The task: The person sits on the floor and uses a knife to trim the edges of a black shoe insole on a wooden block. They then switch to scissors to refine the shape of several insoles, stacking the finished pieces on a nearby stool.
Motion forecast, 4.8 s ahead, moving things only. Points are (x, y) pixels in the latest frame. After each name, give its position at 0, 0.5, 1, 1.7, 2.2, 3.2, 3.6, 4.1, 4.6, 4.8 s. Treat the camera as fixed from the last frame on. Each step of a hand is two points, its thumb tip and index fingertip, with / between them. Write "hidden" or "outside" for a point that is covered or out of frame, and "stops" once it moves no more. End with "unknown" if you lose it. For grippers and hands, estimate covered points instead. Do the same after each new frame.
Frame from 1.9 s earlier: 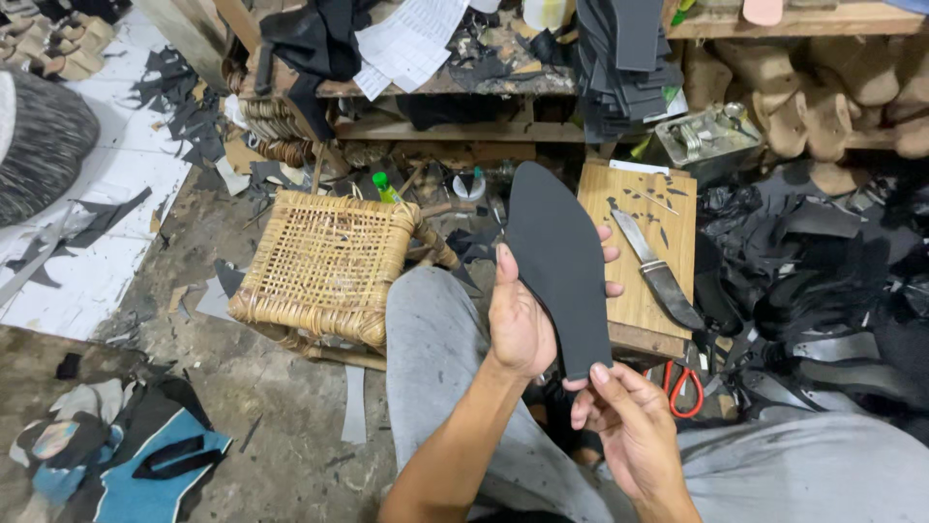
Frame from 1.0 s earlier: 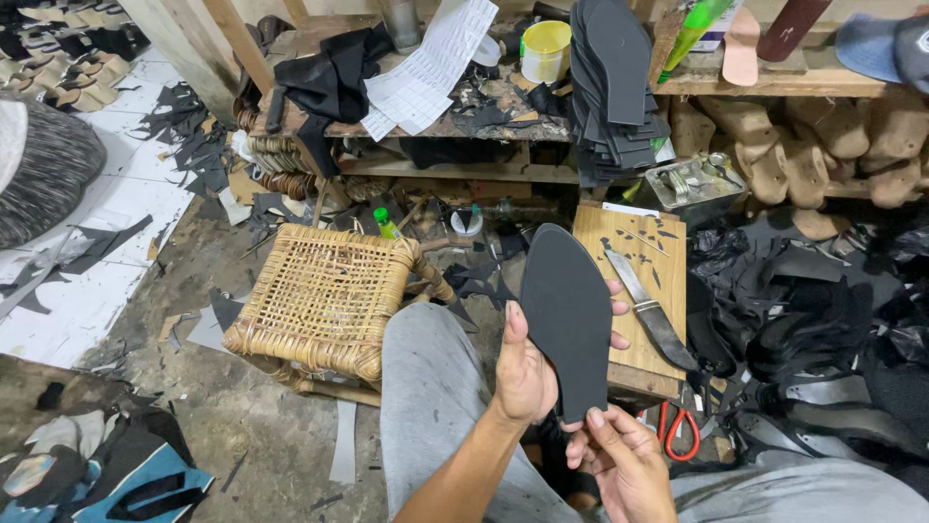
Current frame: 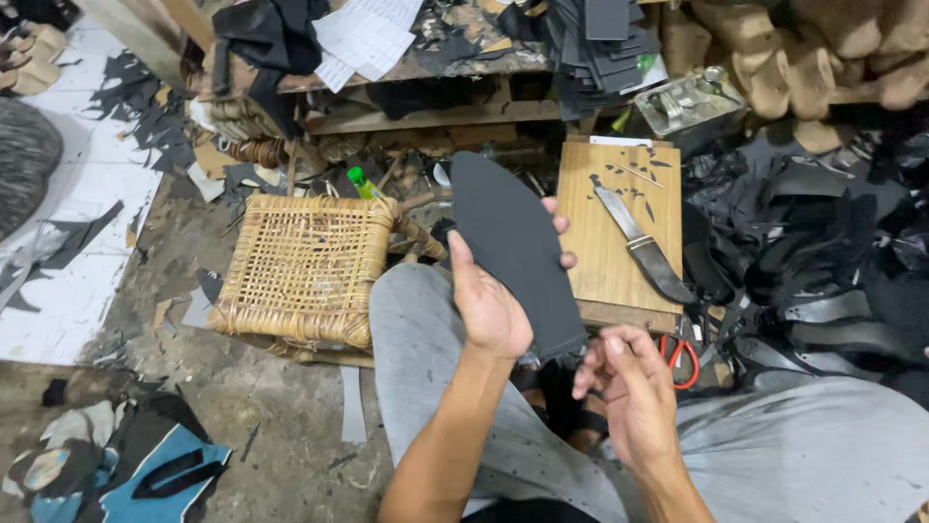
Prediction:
red-handled scissors: (678, 353) (678, 353) (678, 353) (668, 357) (664, 358) (591, 319) stops
black insole template: (517, 250) (513, 253) (506, 255) (481, 264) (456, 253) (513, 242) stops
black insole: (517, 250) (515, 253) (509, 254) (489, 262) (460, 249) (516, 240) stops
left hand: (448, 232)/(522, 198) (444, 242)/(509, 200) (436, 246)/(497, 200) (549, 301)/(546, 293) (517, 259)/(514, 249) (562, 241)/(560, 240) (563, 243)/(561, 242) (566, 245)/(563, 242) stops
right hand: (615, 345)/(600, 339) (557, 330)/(550, 322) (539, 353)/(572, 288) (589, 306)/(583, 299) (659, 341)/(678, 349) (574, 331)/(568, 314) (573, 328)/(592, 297) (572, 322)/(573, 310) (577, 322)/(578, 334) (577, 318)/(578, 331)

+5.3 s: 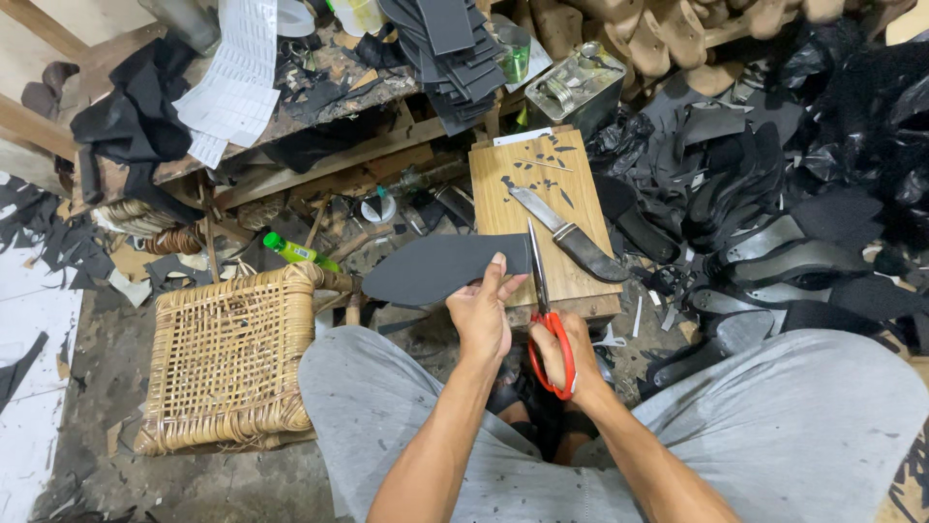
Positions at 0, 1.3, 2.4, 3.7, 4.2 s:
red-handled scissors: (544, 317) (566, 289) (659, 259) (592, 315) (592, 314)
black insole template: (444, 269) (374, 296) (577, 253) (539, 258) (543, 259)
black insole: (444, 269) (209, 374) stops
black insole: hidden outside (496, 234) (523, 259) (528, 259)
left hand: (498, 259)/(494, 256) (376, 324)/(368, 323) (488, 236)/(495, 198) (487, 266)/(571, 242) (488, 270)/(560, 237)
right hand: (532, 324)/(543, 335) (537, 310)/(522, 311) (606, 272)/(626, 255) (533, 321)/(586, 283) (535, 320)/(587, 293)

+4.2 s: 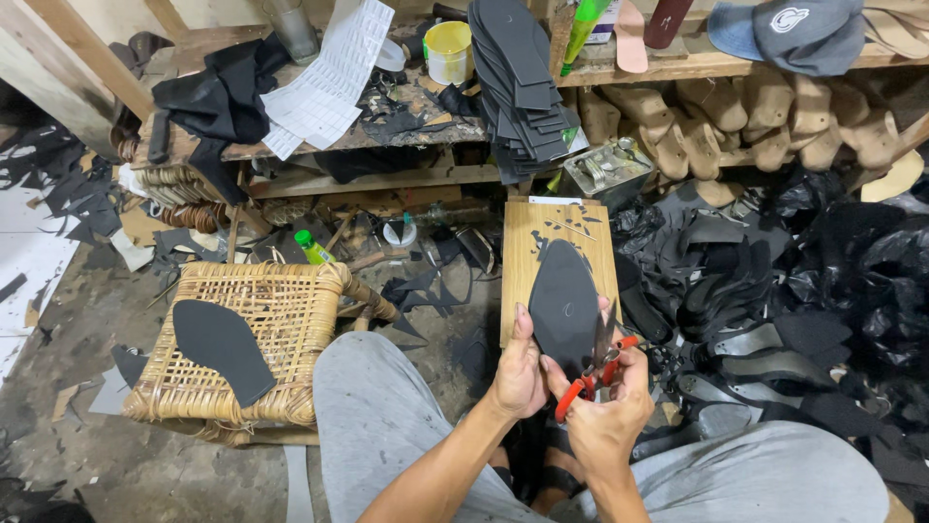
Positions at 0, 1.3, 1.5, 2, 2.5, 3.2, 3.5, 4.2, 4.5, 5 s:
red-handled scissors: (599, 369) (613, 371) (622, 375) (631, 384) (671, 347) (554, 368) (551, 368) (553, 377) (561, 369) (560, 369)
black insole template: (565, 308) (510, 291) (528, 306) (529, 316) (530, 305) (454, 302) (456, 305) (453, 302) (464, 303) (464, 302)
black insole: (560, 302) (509, 291) (527, 305) (527, 316) (531, 304) (461, 301) (464, 304) (458, 300) (469, 301) (469, 300)
left hand: (515, 306)/(583, 293) (453, 273)/(520, 250) (503, 289)/(536, 258) (512, 293)/(521, 244) (579, 353)/(575, 318) (510, 295)/(490, 267) (512, 299)/(495, 271) (511, 298)/(494, 270) (523, 303)/(509, 277) (522, 303)/(507, 276)
right hand: (546, 364)/(598, 348) (557, 376)/(582, 368) (565, 384)/(587, 375) (575, 396)/(597, 384) (610, 372)/(640, 354) (531, 383)/(535, 369) (528, 381)/(534, 367) (534, 377)/(537, 395) (539, 365)/(543, 376) (541, 370)/(546, 381)

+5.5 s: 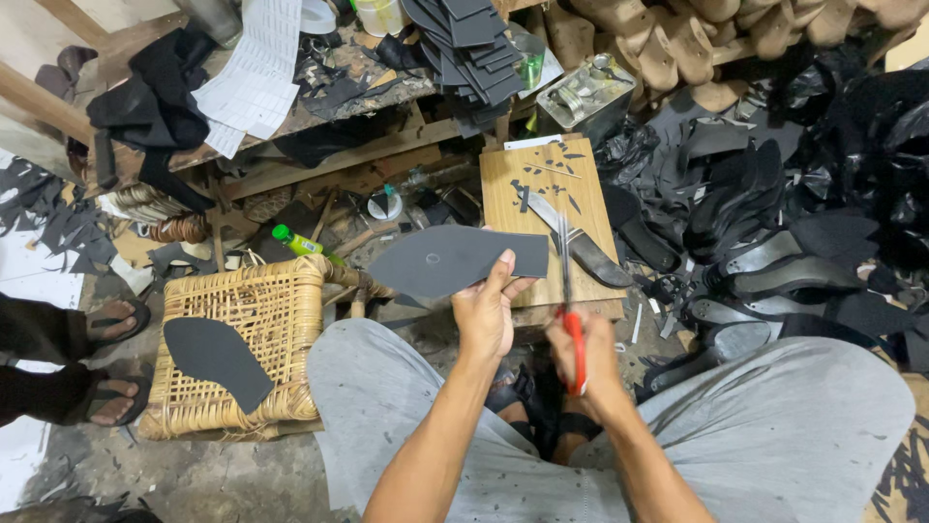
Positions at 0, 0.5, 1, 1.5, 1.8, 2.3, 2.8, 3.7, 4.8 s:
red-handled scissors: (569, 317) (566, 269) (581, 255) (635, 248) (651, 249) (656, 254) (638, 259) (613, 277) (605, 281)
black insole template: (454, 260) (488, 238) (508, 283) (545, 232) (563, 228) (566, 223) (529, 229) (518, 242) (478, 238)
black insole: (454, 260) (482, 242) (320, 303) (252, 355) stops
black insole: hidden hidden hidden outside outside outside (474, 231) (507, 245) (473, 238)
left hand: (508, 258)/(495, 234) (541, 279)/(540, 268) (344, 317)/(319, 297) (366, 211)/(346, 186) outside outside (447, 229)/(492, 205) (515, 244)/(554, 233) (472, 233)/(500, 214)
right hand: (551, 328)/(552, 335) (536, 302)/(567, 275) (554, 296)/(566, 276) (594, 264)/(613, 251) (606, 264)/(623, 253) (606, 265)/(626, 253) (585, 283)/(609, 265) (556, 302)/(585, 284) (553, 299)/(572, 282)

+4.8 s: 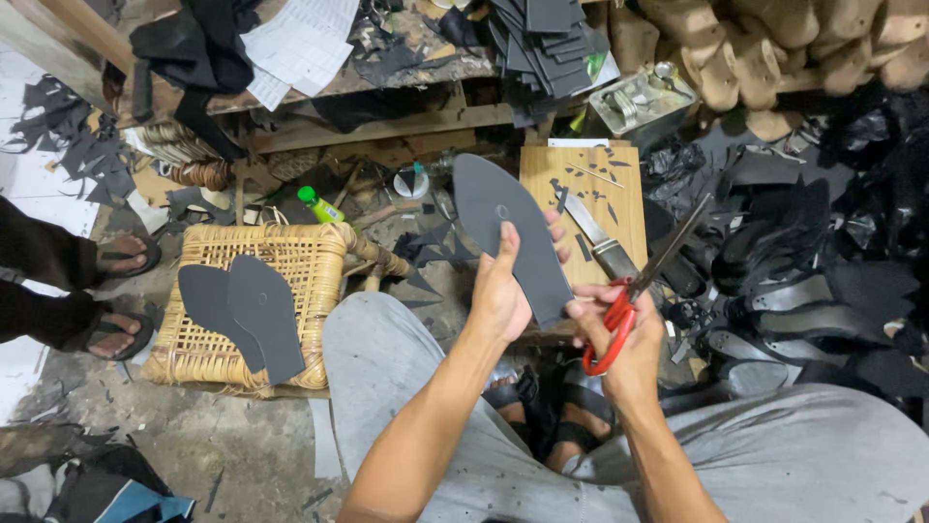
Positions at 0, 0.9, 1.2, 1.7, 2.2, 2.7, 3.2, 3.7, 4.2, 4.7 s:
red-handled scissors: (633, 298) (657, 286) (564, 313) (556, 310) (559, 313) (570, 309) (629, 290) (653, 288) (670, 297) (674, 299)
black insole template: (509, 232) (516, 236) (464, 238) (465, 247) (461, 245) (472, 241) (523, 225) (570, 265) (585, 261) (588, 260)
black insole: (509, 232) (518, 236) (468, 239) (470, 246) (463, 244) (475, 240) (519, 230) (412, 272) (266, 316) (266, 316)
left hand: (506, 227)/(536, 212) (566, 264)/(554, 242) (519, 234)/(498, 211) (522, 240)/(490, 210) (521, 238)/(491, 208) (533, 243)/(502, 210) (549, 266)/(552, 258) (418, 293)/(415, 309) (486, 88)/(471, 57) outside
right hand: (576, 307)/(598, 293) (611, 288)/(626, 287) (543, 324)/(539, 316) (538, 326)/(540, 310) (540, 316)/(546, 323) (552, 308)/(551, 326) (576, 299)/(600, 274) (602, 287)/(624, 282) (626, 290)/(636, 290) (622, 289)/(627, 292)

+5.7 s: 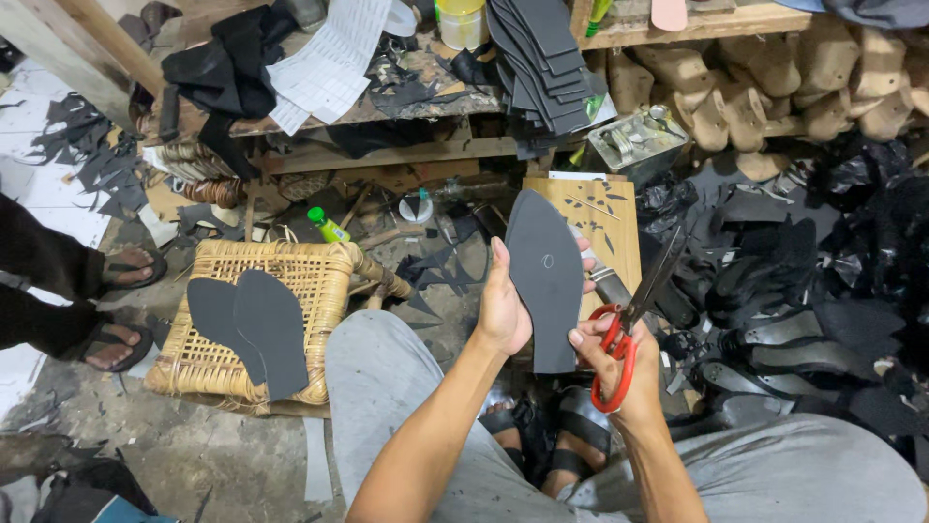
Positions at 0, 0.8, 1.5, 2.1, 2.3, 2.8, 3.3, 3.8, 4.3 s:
red-handled scissors: (627, 327) (627, 331) (602, 331) (653, 325) (658, 321) (562, 334) (566, 335) (572, 335) (628, 318)
black insole template: (547, 276) (551, 279) (510, 261) (530, 253) (529, 256) (479, 266) (481, 267) (484, 262) (531, 251)
black insole: (544, 276) (550, 279) (510, 261) (531, 253) (531, 255) (483, 266) (485, 267) (486, 262) (522, 265)
left hand: (491, 240)/(564, 230) (539, 253)/(579, 251) (484, 233)/(523, 221) (560, 284)/(555, 249) (582, 293)/(572, 258) (538, 263)/(519, 238) (540, 266)/(523, 241) (546, 271)/(534, 254) (555, 302)/(556, 281)
right hand: (577, 334)/(597, 323) (578, 335)/(602, 325) (554, 334)/(579, 316) (589, 322)/(613, 316) (607, 316)/(619, 318) (545, 341)/(540, 339) (549, 336)/(550, 347) (557, 327)/(557, 348) (586, 317)/(600, 303)

